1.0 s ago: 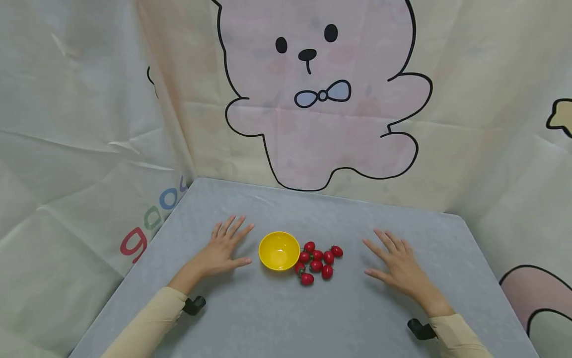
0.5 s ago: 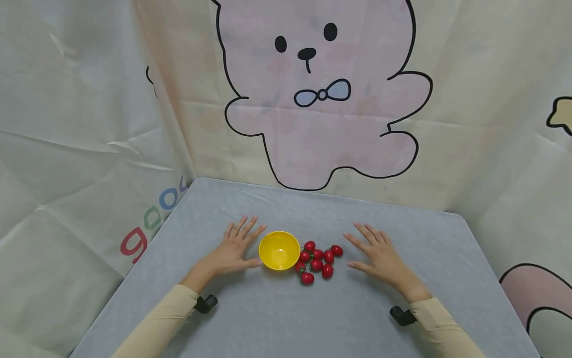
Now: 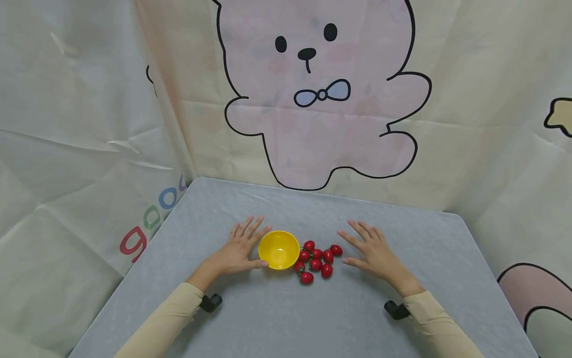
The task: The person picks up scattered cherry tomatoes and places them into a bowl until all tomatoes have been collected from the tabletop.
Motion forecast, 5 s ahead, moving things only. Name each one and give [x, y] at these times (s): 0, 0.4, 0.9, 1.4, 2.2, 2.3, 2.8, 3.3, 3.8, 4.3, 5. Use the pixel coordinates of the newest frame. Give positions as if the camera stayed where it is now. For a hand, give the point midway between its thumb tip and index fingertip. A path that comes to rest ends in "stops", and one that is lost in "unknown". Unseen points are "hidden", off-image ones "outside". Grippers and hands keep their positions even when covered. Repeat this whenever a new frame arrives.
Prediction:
red cherry tomato: [336, 251] [336, 251] [336, 251] [336, 251] [336, 250] [336, 250] [337, 248] [333, 242] [320, 239] [304, 236] [289, 240]
right hand: [345, 249] [342, 248] [340, 250] [338, 250] [338, 252] [338, 252] [339, 250] [335, 245] [322, 242] [307, 240] [291, 243]

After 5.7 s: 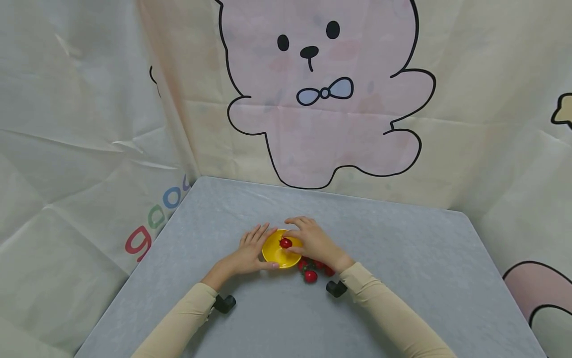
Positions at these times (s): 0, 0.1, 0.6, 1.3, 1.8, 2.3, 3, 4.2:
right hand: [287, 245] [287, 245] [292, 242] [313, 240] [329, 246] [337, 252] stops

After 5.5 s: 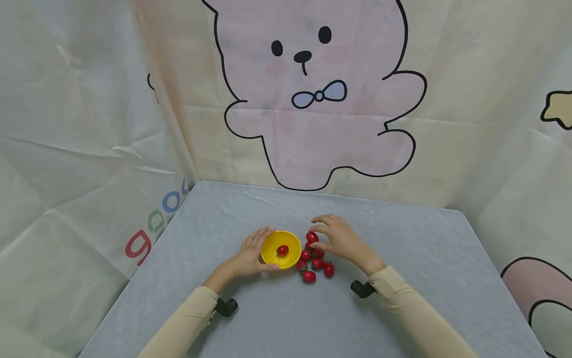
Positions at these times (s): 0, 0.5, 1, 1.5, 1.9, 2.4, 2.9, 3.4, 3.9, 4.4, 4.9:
red cherry tomato: [312, 238] [301, 238] [292, 243] [288, 249] [287, 253] [282, 259] stops
right hand: [314, 241] [302, 242] [293, 245] [289, 252] [288, 255] [290, 254] [300, 252] [314, 254] [326, 260] [330, 269] [330, 272]

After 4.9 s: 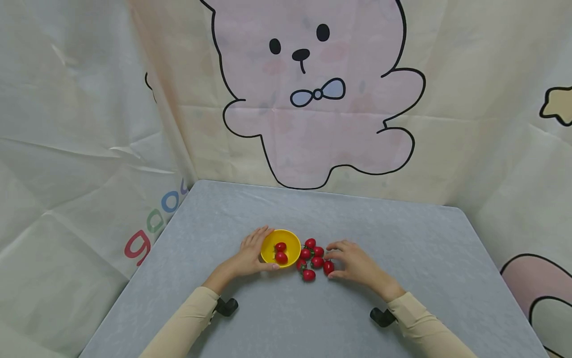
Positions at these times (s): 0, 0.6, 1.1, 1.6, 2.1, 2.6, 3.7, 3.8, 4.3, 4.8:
red cherry tomato: [328, 267] [328, 265] [332, 256] [325, 248] [310, 242] [296, 239] [289, 244] [289, 248] [287, 253] [287, 253]
right hand: [330, 270] [329, 269] [334, 260] [327, 252] [312, 247] [297, 244] [290, 248] [290, 249] [294, 248] [311, 251]

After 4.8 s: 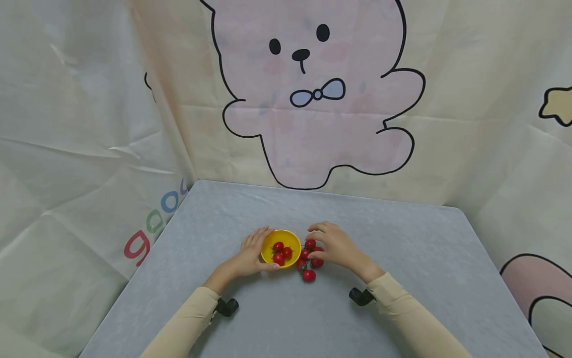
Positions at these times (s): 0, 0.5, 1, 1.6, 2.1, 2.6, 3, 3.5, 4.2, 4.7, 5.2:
red cherry tomato: [317, 263] [317, 263] [317, 263] [317, 261] [317, 261] [318, 253] [311, 245] [297, 242] [284, 242] [280, 247] [280, 247]
right hand: [311, 251] [320, 257] [321, 262] [320, 266] [319, 266] [320, 258] [314, 251] [299, 246] [285, 246] [286, 244] [302, 241]

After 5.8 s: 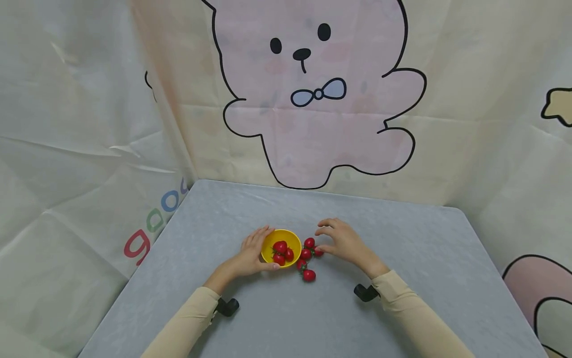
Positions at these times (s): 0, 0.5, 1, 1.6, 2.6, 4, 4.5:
red cherry tomato: [318, 253] [318, 253] [320, 251] [320, 242] [291, 250] [287, 259] [287, 259]
right hand: [320, 244] [322, 251] [321, 255] [323, 246] [293, 254] [303, 249] [311, 243]

